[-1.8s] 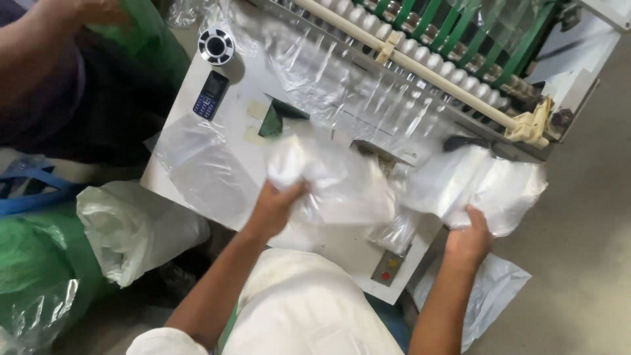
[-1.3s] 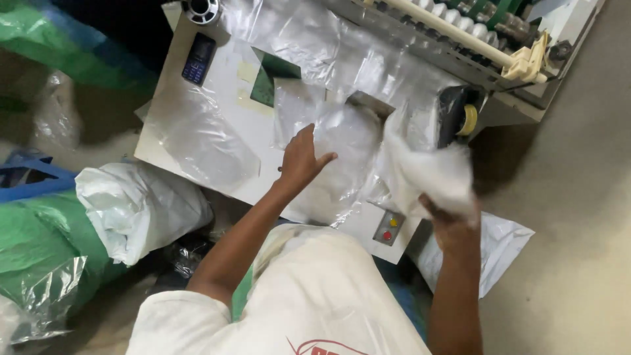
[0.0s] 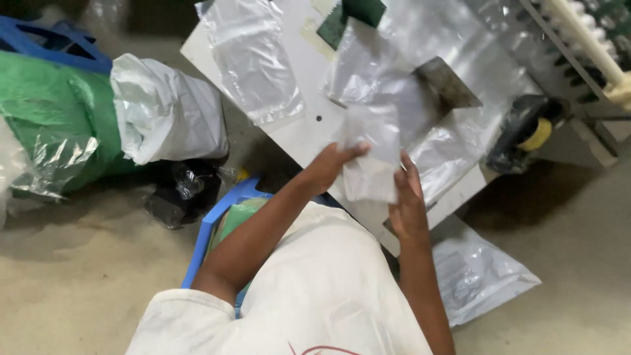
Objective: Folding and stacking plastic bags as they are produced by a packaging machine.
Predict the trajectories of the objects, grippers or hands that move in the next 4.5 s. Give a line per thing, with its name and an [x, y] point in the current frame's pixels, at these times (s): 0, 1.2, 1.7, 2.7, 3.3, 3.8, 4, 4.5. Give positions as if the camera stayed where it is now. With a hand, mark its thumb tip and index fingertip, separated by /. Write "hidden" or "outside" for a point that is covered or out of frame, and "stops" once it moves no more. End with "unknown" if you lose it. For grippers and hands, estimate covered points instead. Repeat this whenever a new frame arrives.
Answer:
stack of clear plastic bags: [372, 153] [381, 162] [378, 152] [386, 169] [400, 153] [388, 145] [387, 154] [439, 160]
stack of clear plastic bags: [409, 108] [409, 108] [409, 108] [409, 108] [409, 108] [409, 108] [409, 108] [385, 136]
single clear plastic bag: [251, 64] [251, 64] [264, 60] [270, 63] [353, 147] [367, 140] [371, 155] hidden
left hand: [383, 141]/[374, 148] [291, 104]/[293, 88] [307, 103]/[291, 101] [296, 67]/[292, 76] [366, 118]/[362, 130] [389, 142]/[391, 140] [418, 190]/[420, 189] [387, 136]/[361, 122]
right hand: [390, 167]/[396, 151] [370, 164]/[387, 161] [366, 152]/[386, 148] [379, 164]/[398, 161] [396, 153]/[408, 149] [395, 164]/[392, 155] [389, 166]/[390, 164] [389, 196]/[391, 192]

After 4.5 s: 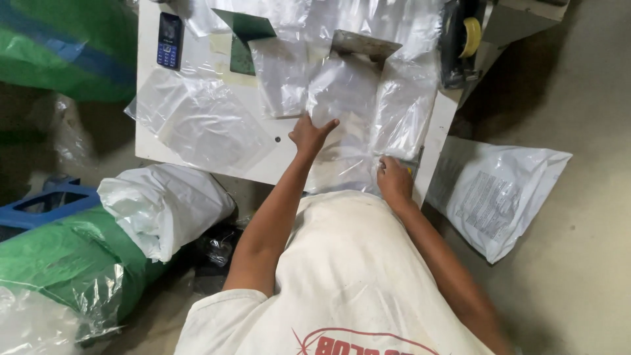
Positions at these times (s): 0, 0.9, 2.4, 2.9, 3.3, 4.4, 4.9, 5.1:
stack of clear plastic bags: [342, 123] [349, 178] [348, 171] [327, 165] [364, 154] [332, 160] [370, 160] [397, 151]
single clear plastic bag: [207, 123] [207, 123] [207, 123] [207, 123] [202, 116] [293, 147] [311, 150] [354, 127]
left hand: [344, 122]/[318, 123] [331, 168]/[310, 151] [332, 178]/[330, 152] [311, 170]/[302, 151] [262, 138]/[249, 136] [316, 141]/[326, 145] [344, 125]/[343, 126] [385, 136]/[383, 133]
right hand: [381, 170]/[382, 164] [366, 162]/[369, 172] [351, 171]/[377, 159] [331, 176]/[341, 154] [349, 166]/[355, 145] [345, 153]/[341, 151] [387, 157]/[377, 162] [378, 149]/[386, 145]

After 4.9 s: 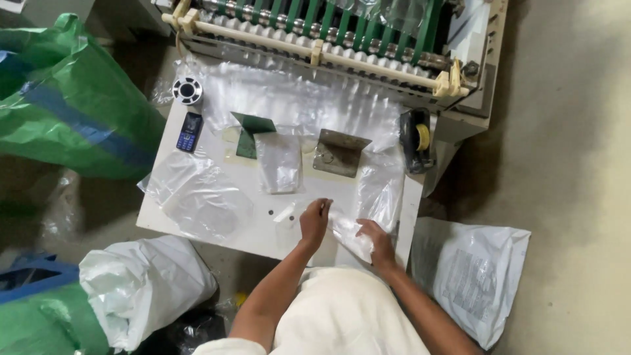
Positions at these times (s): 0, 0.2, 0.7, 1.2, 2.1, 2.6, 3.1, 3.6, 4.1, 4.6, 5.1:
stack of clear plastic bags: [380, 189] [380, 189] [380, 189] [380, 189] [380, 189] [380, 189] [380, 189] [380, 189] [380, 189] [380, 189] [356, 212]
stack of clear plastic bags: [353, 235] [376, 226] [345, 232] [318, 223] [321, 246] [323, 247] [327, 205] [329, 208] [348, 228] [313, 222] [276, 165]
single clear plastic bag: [301, 225] [339, 205] [317, 209] hidden hidden hidden hidden hidden hidden hidden hidden
left hand: [330, 204]/[330, 205] [364, 212]/[362, 210] [343, 214]/[344, 205] [341, 223]/[345, 209] [320, 232]/[316, 228] [314, 232]/[307, 225] [322, 217]/[321, 215] [331, 224]/[332, 222] [340, 214]/[334, 210] [298, 215]/[291, 212] [324, 187]/[323, 174]
right hand: [368, 232]/[359, 236] [360, 225]/[367, 222] [343, 211]/[355, 220] [345, 208]/[345, 205] [324, 231]/[329, 228] [322, 226]/[326, 222] [426, 149]/[429, 161] [421, 187]/[422, 194] [348, 212]/[358, 219] [352, 213]/[358, 211] [358, 222]/[378, 210]

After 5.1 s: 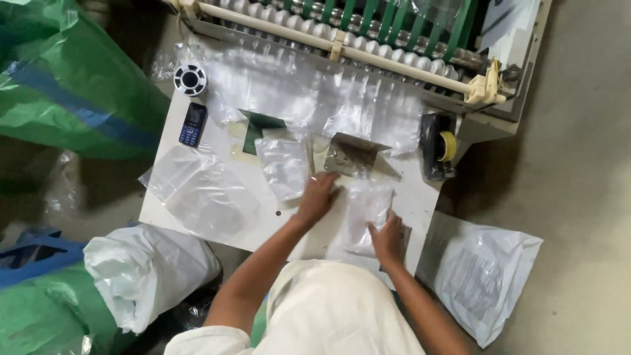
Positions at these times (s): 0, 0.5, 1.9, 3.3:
stack of clear plastic bags: [368, 215] [355, 215] [365, 216] [365, 216]
stack of clear plastic bags: [266, 87] [266, 87] [266, 87] [247, 113]
stack of clear plastic bags: [375, 110] [375, 110] [375, 110] [448, 145]
left hand: [336, 187]/[335, 174] [353, 211]/[354, 206] [209, 196]/[211, 198] [225, 136]/[224, 129]
right hand: [369, 224]/[390, 212] [349, 234]/[357, 220] [314, 193]/[319, 188] [453, 170]/[468, 168]

